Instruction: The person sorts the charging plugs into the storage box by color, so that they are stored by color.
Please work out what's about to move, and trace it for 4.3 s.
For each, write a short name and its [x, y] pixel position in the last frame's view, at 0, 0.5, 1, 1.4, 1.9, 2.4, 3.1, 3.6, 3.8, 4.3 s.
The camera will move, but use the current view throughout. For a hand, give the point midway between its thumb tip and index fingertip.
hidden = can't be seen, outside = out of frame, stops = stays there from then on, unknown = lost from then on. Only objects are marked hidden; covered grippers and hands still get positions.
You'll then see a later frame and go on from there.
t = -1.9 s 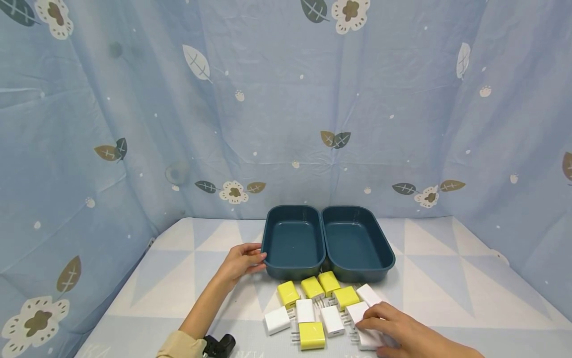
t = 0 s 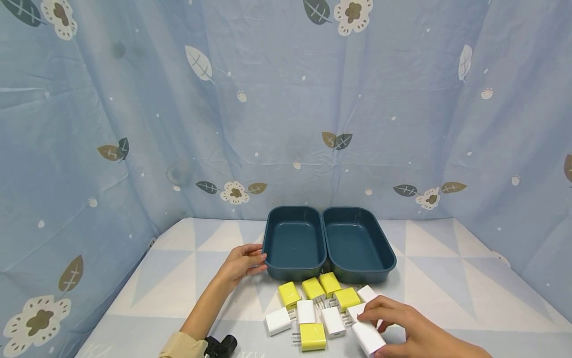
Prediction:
white charging plug: [368, 338] [367, 327] [368, 310] [365, 297] [346, 276] [334, 262] [316, 254] [301, 251] [297, 252] [289, 253]
right hand: [364, 335] [364, 326] [365, 308] [363, 296] [343, 277] [332, 263] [312, 255] [297, 253] [292, 253] [283, 253]

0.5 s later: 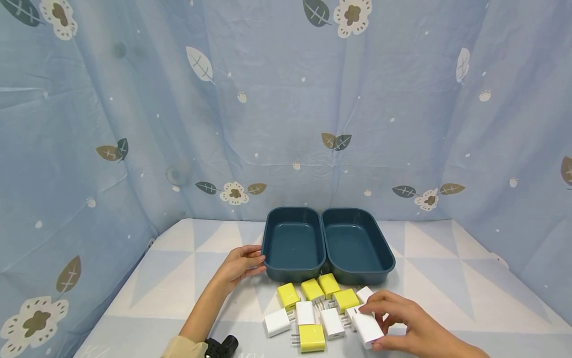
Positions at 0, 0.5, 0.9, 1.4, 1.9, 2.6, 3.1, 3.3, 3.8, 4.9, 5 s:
white charging plug: [366, 327] [367, 311] [364, 297] [345, 276] [333, 262] [316, 255] [300, 252] [296, 253] [288, 253] [278, 257] [277, 260]
right hand: [363, 326] [365, 309] [362, 297] [342, 277] [331, 263] [312, 255] [296, 253] [291, 254] [283, 254] [275, 258] [274, 257]

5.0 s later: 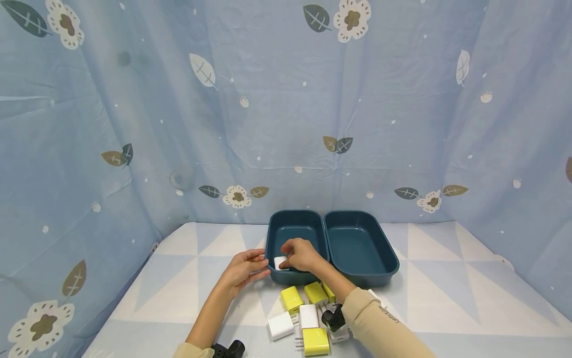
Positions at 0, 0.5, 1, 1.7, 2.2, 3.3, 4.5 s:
white charging plug: [338, 333] [338, 333] [338, 333] [338, 333] [338, 333] [334, 322] [334, 320]
right hand: [277, 260] [283, 253] [299, 262] [321, 287] [327, 306] [328, 329] [330, 328]

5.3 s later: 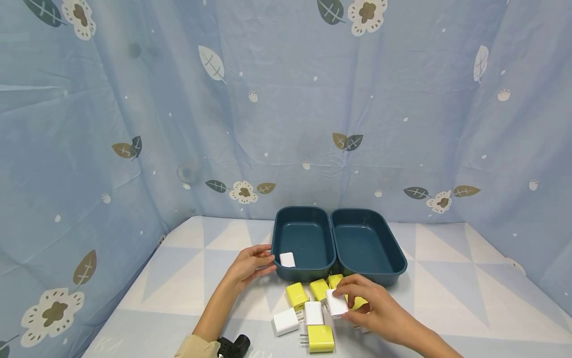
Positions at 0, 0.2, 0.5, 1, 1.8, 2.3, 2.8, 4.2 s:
white charging plug: [337, 303] [334, 297] [327, 286] [314, 262] [304, 251] [302, 253] [301, 256] [303, 259]
right hand: [333, 307] [330, 302] [323, 290] [312, 266] [300, 253] [300, 256] [298, 258] [314, 266]

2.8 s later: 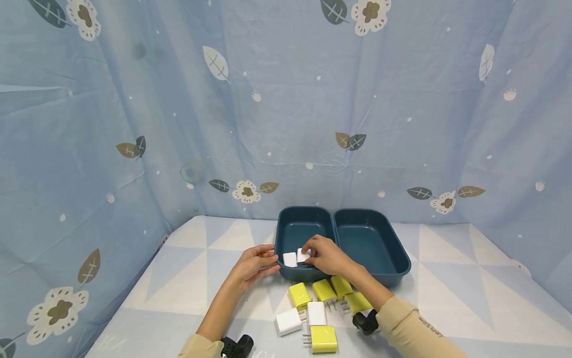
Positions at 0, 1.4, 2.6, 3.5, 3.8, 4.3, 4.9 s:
right hand: [301, 258] [317, 265] [385, 306] [381, 308] [379, 307] stops

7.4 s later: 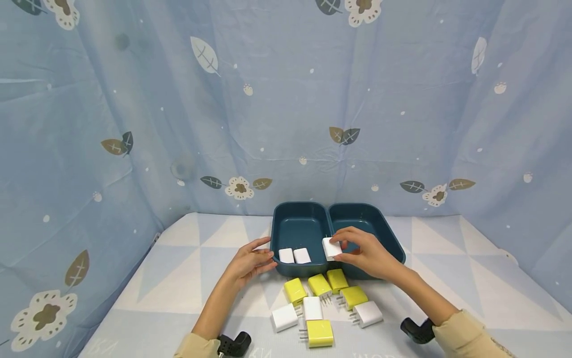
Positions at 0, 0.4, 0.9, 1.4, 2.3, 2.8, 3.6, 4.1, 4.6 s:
white charging plug: [332, 249] [322, 244] [316, 245] [313, 247] [317, 253] stops
right hand: [331, 253] [319, 248] [312, 247] [311, 252] [315, 253] [322, 275] [361, 309] [372, 315] [372, 318]

